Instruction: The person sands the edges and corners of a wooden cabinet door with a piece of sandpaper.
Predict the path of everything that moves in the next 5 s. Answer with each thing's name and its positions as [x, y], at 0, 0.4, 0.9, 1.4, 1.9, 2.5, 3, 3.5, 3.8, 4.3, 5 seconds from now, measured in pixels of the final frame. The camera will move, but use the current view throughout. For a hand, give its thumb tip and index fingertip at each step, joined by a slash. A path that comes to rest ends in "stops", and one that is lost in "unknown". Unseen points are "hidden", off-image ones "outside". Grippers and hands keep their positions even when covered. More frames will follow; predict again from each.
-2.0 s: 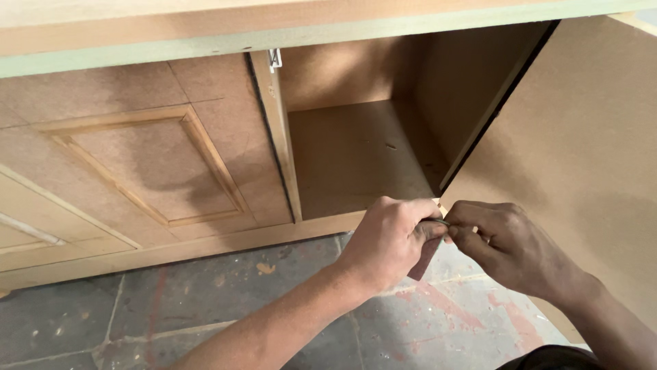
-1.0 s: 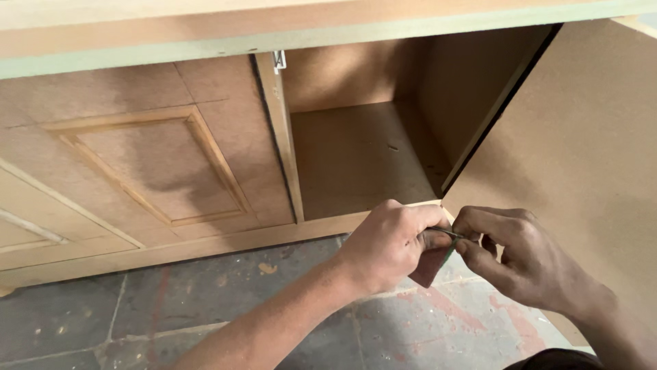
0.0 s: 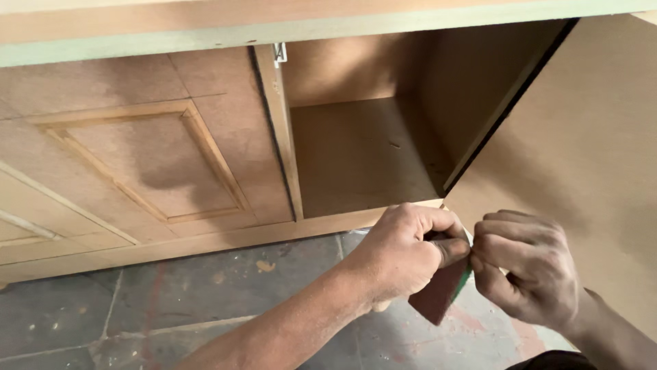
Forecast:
maroon sandpaper with green backing: [441, 288] [436, 291] [423, 224] [407, 280] [399, 276] [419, 232] [410, 277] [415, 257] [420, 257] [427, 286] [424, 257]
left hand: [465, 250]/[467, 257] [457, 248]/[468, 252] [420, 210]/[426, 211] [429, 237]/[437, 246] [413, 243]/[422, 240] [422, 216]/[425, 212] [423, 233]/[428, 245] [423, 220]/[422, 227] [445, 224]/[435, 223] [452, 234]/[453, 252] [455, 219]/[442, 224]
right hand: [477, 261]/[496, 268] [459, 244]/[475, 259] [443, 225]/[441, 224] [441, 253]/[453, 254] [426, 250]/[438, 256] [435, 233]/[438, 226] [435, 255]/[453, 259] [432, 235]/[442, 235] [426, 254]/[447, 236] [436, 266]/[474, 271] [432, 252]/[435, 244]

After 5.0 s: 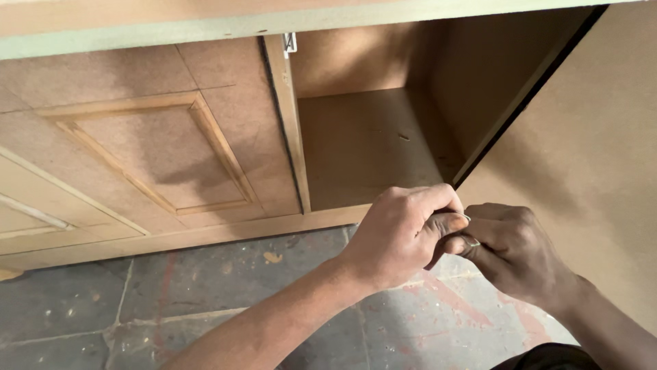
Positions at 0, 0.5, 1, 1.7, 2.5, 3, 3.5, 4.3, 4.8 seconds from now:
maroon sandpaper with green backing: [436, 253] [436, 253] [410, 209] [422, 210] [433, 211] [437, 217] [440, 240] [428, 215] [420, 238]
small green sandpaper scrap: hidden hidden hidden [443, 212] [359, 305] stops
left hand: [470, 216]/[457, 220] [475, 221]/[459, 225] [417, 167]/[414, 180] [416, 168]/[424, 183] [431, 210]/[438, 195] [448, 216]/[447, 205] [445, 224]/[449, 215] [434, 205]/[431, 200] [428, 212]/[432, 213]
right hand: [444, 249]/[447, 241] [444, 252]/[450, 243] [482, 253]/[513, 275] [455, 213]/[457, 202] [451, 216]/[448, 224] [450, 230]/[453, 227] [465, 233]/[474, 240] [432, 232]/[444, 226] [435, 245]/[437, 238]

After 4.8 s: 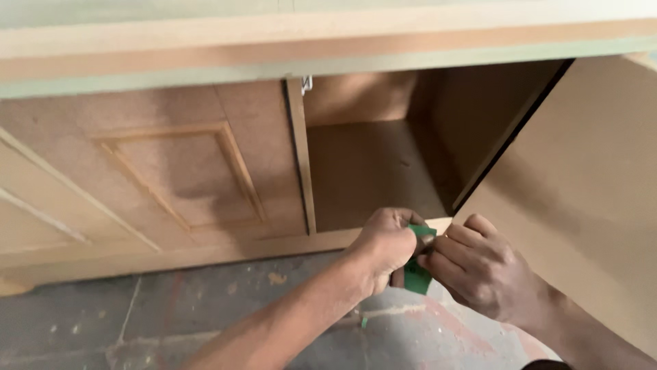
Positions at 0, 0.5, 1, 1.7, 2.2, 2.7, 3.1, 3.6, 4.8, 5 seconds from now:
maroon sandpaper with green backing: [418, 261] [437, 241] [442, 242] [434, 235] [433, 255] [435, 232] [428, 243] [436, 230] [385, 204] [382, 205]
thin green sandpaper strip: hidden hidden hidden hidden hidden hidden hidden hidden [439, 257] [424, 285]
left hand: [426, 238]/[430, 239] [443, 245]/[439, 229] [449, 240]/[442, 239] [442, 233]/[434, 224] [446, 253]/[443, 239] [439, 245]/[434, 223] [442, 246]/[436, 225] [442, 239]/[436, 212] [397, 196]/[394, 173] [387, 197]/[388, 176]
right hand: [432, 268]/[434, 262] [447, 256]/[451, 245] [444, 256]/[440, 252] [436, 266]/[446, 254] [450, 270]/[463, 274] [437, 267]/[449, 256] [449, 264]/[462, 270] [432, 282]/[459, 266] [443, 257]/[455, 255] [436, 301]/[438, 298]

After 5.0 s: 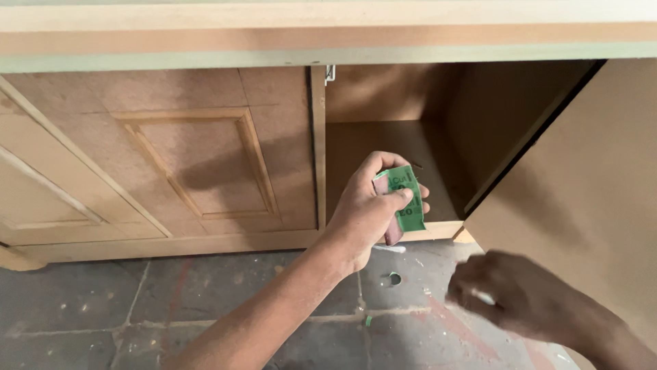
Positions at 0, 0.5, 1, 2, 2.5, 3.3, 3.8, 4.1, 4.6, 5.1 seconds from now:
maroon sandpaper with green backing: [402, 202] [416, 214] [426, 216] [456, 219] [458, 227] [449, 207] [420, 191] [419, 194] [429, 205] [434, 213]
thin green sandpaper strip: [440, 286] [402, 345] hidden hidden hidden hidden hidden hidden hidden hidden
left hand: [408, 195]/[411, 173] [430, 183]/[427, 184] [448, 190]/[441, 183] [445, 228]/[463, 181] [463, 243]/[456, 190] [445, 218]/[442, 192] [419, 201]/[414, 161] [413, 206]/[415, 159] [414, 209]/[428, 167] [417, 217]/[412, 190]
right hand: [452, 302]/[453, 300] [457, 287]/[457, 283] [451, 231]/[437, 234] [465, 220]/[447, 217] [472, 201]/[458, 206] [461, 214]/[447, 227] [424, 218]/[427, 170] [420, 221]/[426, 177] [440, 210]/[420, 197] [463, 211]/[426, 203]

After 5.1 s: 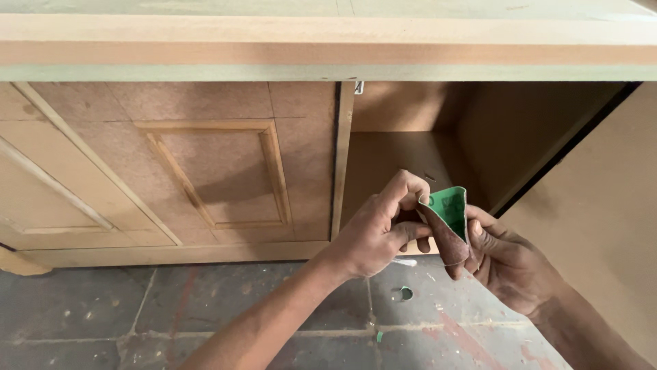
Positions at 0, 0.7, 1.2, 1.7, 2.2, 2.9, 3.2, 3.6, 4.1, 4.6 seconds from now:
maroon sandpaper with green backing: [448, 225] [450, 239] [432, 235] [460, 205] [446, 205] [372, 140] [375, 127] [354, 118] [355, 113] [368, 111]
left hand: [431, 229]/[427, 202] [438, 240]/[438, 202] [432, 227]/[420, 214] [436, 224]/[425, 225] [396, 219]/[409, 201] [361, 193]/[367, 161] [328, 142]/[340, 115] [308, 154]/[321, 130] [314, 158]/[321, 128] [326, 173]/[328, 145]
right hand: [478, 223]/[439, 214] [461, 227]/[444, 234] [442, 239]/[432, 232] [460, 209]/[459, 178] [484, 178]/[427, 191] [384, 125]/[382, 129] [390, 118]/[386, 123] [366, 94]/[381, 90] [377, 88]/[378, 98] [382, 128]/[409, 115]

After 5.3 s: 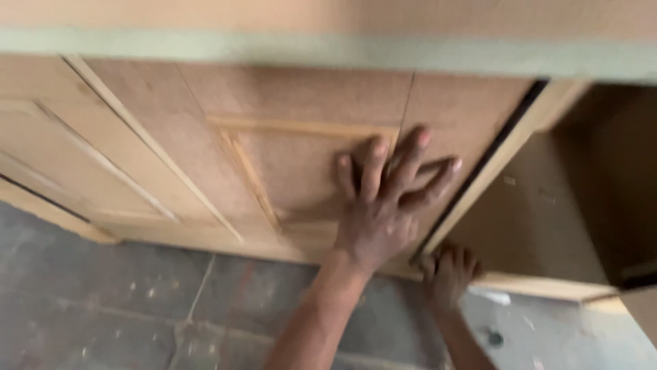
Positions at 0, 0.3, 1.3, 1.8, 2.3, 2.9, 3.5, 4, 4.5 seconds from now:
maroon sandpaper with green backing: hidden hidden [424, 278] [448, 245] [480, 206] [490, 197] [427, 268] [495, 178] [459, 263]
left hand: [415, 182]/[453, 164] [408, 177]/[453, 162] [419, 190]/[461, 171] [419, 201]/[467, 177] [409, 208]/[444, 177] [416, 201]/[453, 170] [414, 192]/[460, 165] [412, 199]/[438, 168] [310, 134]/[250, 93]
right hand: [425, 249]/[441, 247] [485, 200]/[473, 201] [411, 288]/[439, 254] [426, 264]/[480, 222] [456, 233]/[517, 182] [476, 211]/[531, 168] [418, 266]/[453, 238] [459, 193]/[539, 144] [457, 261]/[457, 250]

